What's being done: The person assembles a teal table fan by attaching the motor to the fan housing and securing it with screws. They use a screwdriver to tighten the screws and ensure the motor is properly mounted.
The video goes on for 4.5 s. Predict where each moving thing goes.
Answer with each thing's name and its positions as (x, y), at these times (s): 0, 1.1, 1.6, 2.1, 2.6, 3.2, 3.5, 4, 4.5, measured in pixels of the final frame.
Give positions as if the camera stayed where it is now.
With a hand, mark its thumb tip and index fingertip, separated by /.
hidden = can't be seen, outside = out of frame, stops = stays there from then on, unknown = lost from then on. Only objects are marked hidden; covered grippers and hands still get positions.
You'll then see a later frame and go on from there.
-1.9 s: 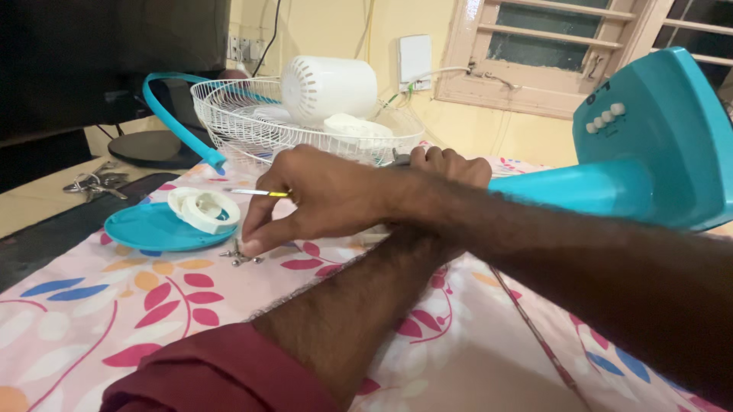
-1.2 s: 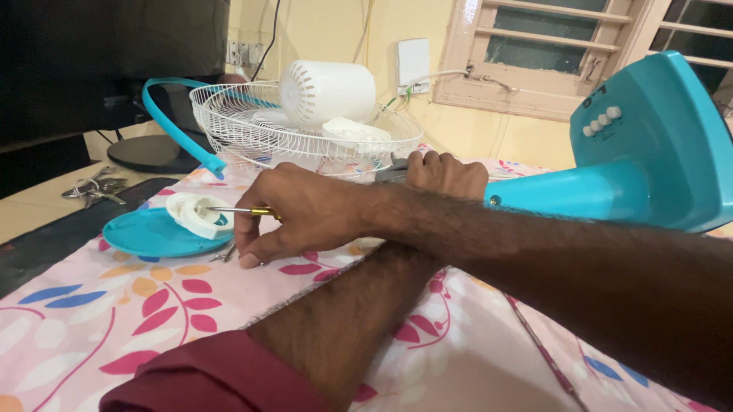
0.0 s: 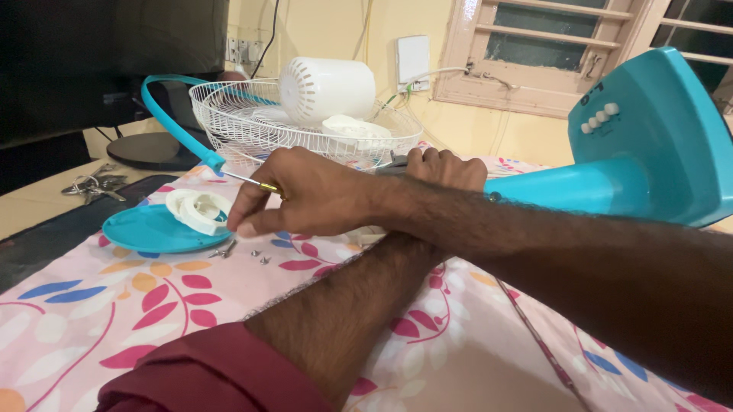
teal fan stand with motor: (580, 189) (580, 198) (566, 199) (569, 206) (570, 205) (590, 182) (593, 180) (584, 190) (588, 189)
yellow-handled screwdriver: (268, 188) (503, 154) (496, 157) (525, 157) (525, 170) (541, 153) (550, 143) (569, 123) (516, 95)
left hand: (499, 203)/(461, 189) (500, 239)/(484, 212) (507, 228)/(470, 191) (499, 208)/(470, 197) (516, 215)/(511, 217) (509, 195)/(499, 164) (492, 198)/(487, 162) (469, 197)/(466, 176) (469, 189)/(471, 168)
right hand: (246, 236)/(233, 227) (491, 177)/(482, 181) (495, 172)/(490, 168) (509, 164)/(511, 158) (516, 175)/(508, 163) (551, 137)/(554, 126) (545, 130)/(557, 119) (502, 150)/(501, 139) (477, 125)/(473, 124)

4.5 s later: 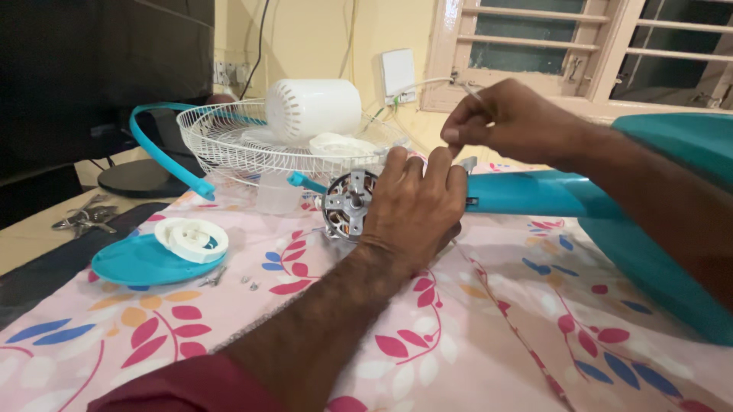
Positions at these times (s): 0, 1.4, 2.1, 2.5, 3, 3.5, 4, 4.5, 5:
teal fan stand with motor: (555, 193) (548, 190) (547, 195) (545, 190) (552, 179) (559, 175) (560, 177) (552, 175) (550, 155)
yellow-handled screwdriver: (481, 105) (479, 253) (480, 255) (481, 254) (483, 245) (485, 235) (486, 237) (487, 238) (501, 237)
left hand: (443, 200)/(442, 180) (440, 213)/(444, 184) (439, 206)/(451, 175) (450, 205)/(456, 174) (458, 206)/(458, 167) (459, 202)/(457, 170) (476, 231)/(461, 165) (451, 190)/(442, 132) (450, 213)/(435, 162)
right hand: (446, 137)/(443, 135) (459, 218)/(464, 215) (466, 226)/(471, 217) (466, 230)/(471, 221) (467, 202)/(473, 204) (472, 201)/(476, 200) (474, 208)/(461, 206) (466, 204)/(469, 203) (475, 208)/(469, 215)

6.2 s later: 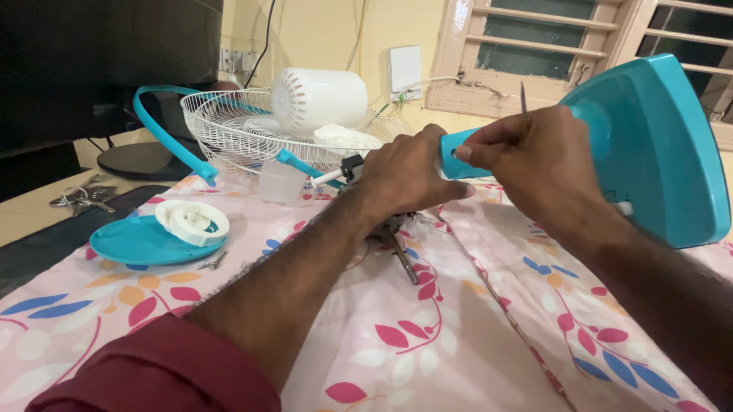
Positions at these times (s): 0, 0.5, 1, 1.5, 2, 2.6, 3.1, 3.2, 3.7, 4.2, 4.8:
teal fan stand with motor: (555, 140) (549, 144) (542, 146) (553, 139) (553, 137) (548, 135) (548, 138) (549, 138) (551, 139) (550, 141) (556, 144)
yellow-handled screwdriver: (526, 120) (513, 99) (571, 102) (531, 119) (525, 129) (535, 132) (550, 173) (550, 190) (541, 232) (544, 241) (556, 217)
left hand: (465, 198)/(437, 147) (458, 191)/(441, 147) (450, 174)/(441, 142) (452, 166)/(438, 150) (450, 171)/(444, 164) (452, 158)/(439, 174) (457, 160)/(441, 171) (457, 157)/(442, 167) (462, 152)/(444, 154) (454, 156)/(435, 166) (469, 154)/(433, 166)
right hand: (465, 152)/(476, 142) (466, 142)/(472, 130) (508, 116)/(503, 118) (466, 160)/(498, 145) (472, 160)/(489, 148) (478, 149)/(495, 162) (500, 155)/(503, 165) (505, 170)/(519, 176) (508, 205)/(520, 213) (511, 202)/(510, 208) (534, 179)/(528, 184)

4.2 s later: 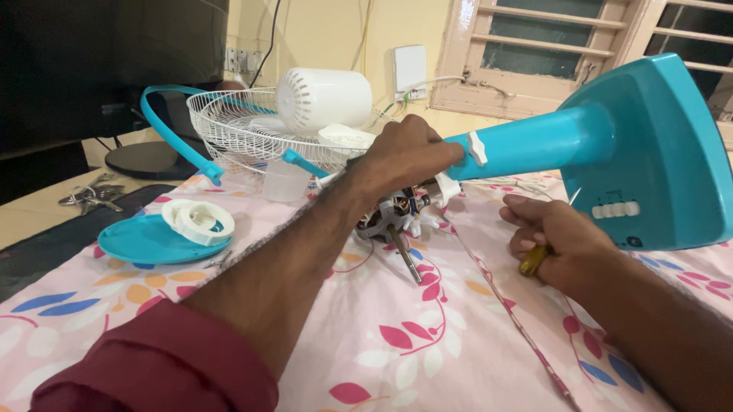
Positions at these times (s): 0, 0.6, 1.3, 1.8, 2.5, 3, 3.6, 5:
teal fan stand with motor: (553, 140) (559, 142) (587, 69) (562, 160) (548, 194) (538, 198) (545, 209) (542, 202)
yellow-handled screwdriver: (546, 240) (558, 216) (583, 161) (569, 222) (560, 177) (543, 164) (552, 190) (550, 181)
left hand: (457, 155)/(437, 165) (472, 153)/(436, 165) (474, 105)/(445, 84) (455, 203)/(457, 169) (479, 215)/(479, 203) (469, 217)/(467, 217) (475, 247)/(464, 248) (477, 255)/(472, 256)
right hand: (513, 201)/(513, 207) (536, 178)/(531, 183) (574, 117)/(570, 115) (552, 187)/(555, 180) (498, 163)/(489, 168) (475, 185)/(474, 186) (482, 201)/(485, 206) (485, 208)/(480, 204)

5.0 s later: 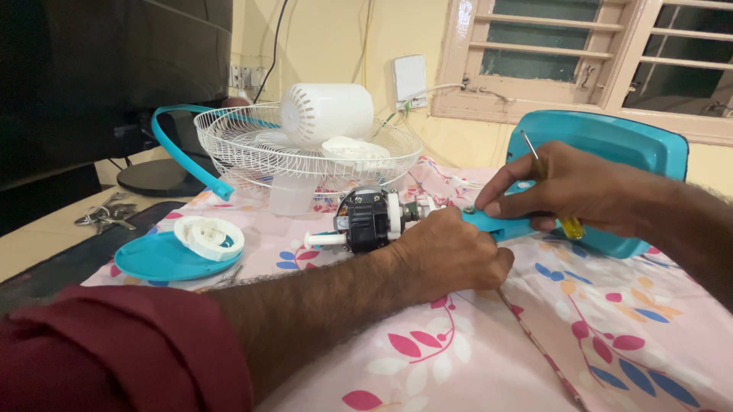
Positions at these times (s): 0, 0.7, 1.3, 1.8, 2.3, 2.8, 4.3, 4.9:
yellow-handled screwdriver: (551, 185) (543, 180) hidden hidden (508, 163) (523, 136) (482, 161) (563, 148)
left hand: (481, 260)/(477, 261) (479, 260)/(476, 257) (480, 259)/(475, 257) (479, 260)/(474, 259) (480, 255)/(475, 257) (479, 255)/(477, 256) (481, 256)/(477, 255) (478, 221)/(474, 209)
right hand: (488, 214)/(483, 210) (497, 211)/(490, 203) (512, 196)/(497, 191) (512, 196)/(490, 187) (533, 176)/(526, 156) (534, 124)/(523, 96) (482, 167)/(483, 190) (551, 163)/(553, 174)

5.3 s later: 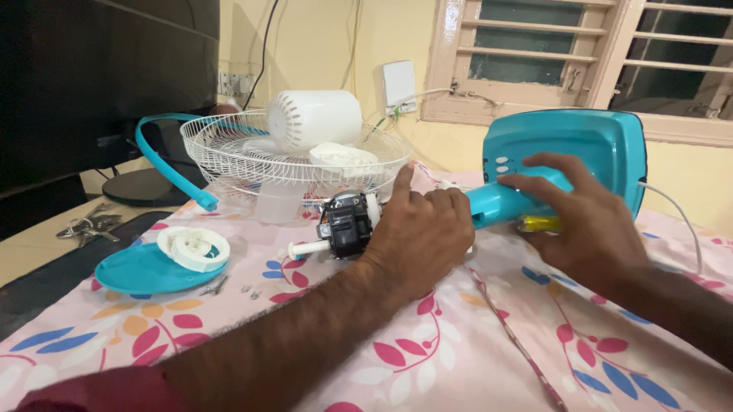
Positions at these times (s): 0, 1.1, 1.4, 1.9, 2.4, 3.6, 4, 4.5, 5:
teal fan stand with motor: (525, 195) (545, 146) (542, 152) (534, 184) (532, 167) (529, 161) (528, 164) (528, 163) (531, 159)
yellow-handled screwdriver: (534, 224) (527, 155) (514, 162) (509, 192) (502, 181) (520, 190) (518, 215) (510, 211) (506, 192)
left hand: (455, 238)/(440, 205) (453, 140)/(420, 159) (448, 156)/(424, 174) (465, 186)/(457, 204) (454, 177)/(427, 198) (452, 197)/(432, 208) (450, 196)/(432, 205) (451, 196)/(432, 205) (454, 197)/(433, 187)
right hand: (513, 241)/(506, 184) (509, 193)/(490, 113) (519, 197)/(485, 133) (519, 225)/(474, 167) (502, 200)/(478, 150) (533, 210)/(541, 203) (517, 225)/(521, 208) (498, 215)/(508, 202) (503, 187)/(518, 192)

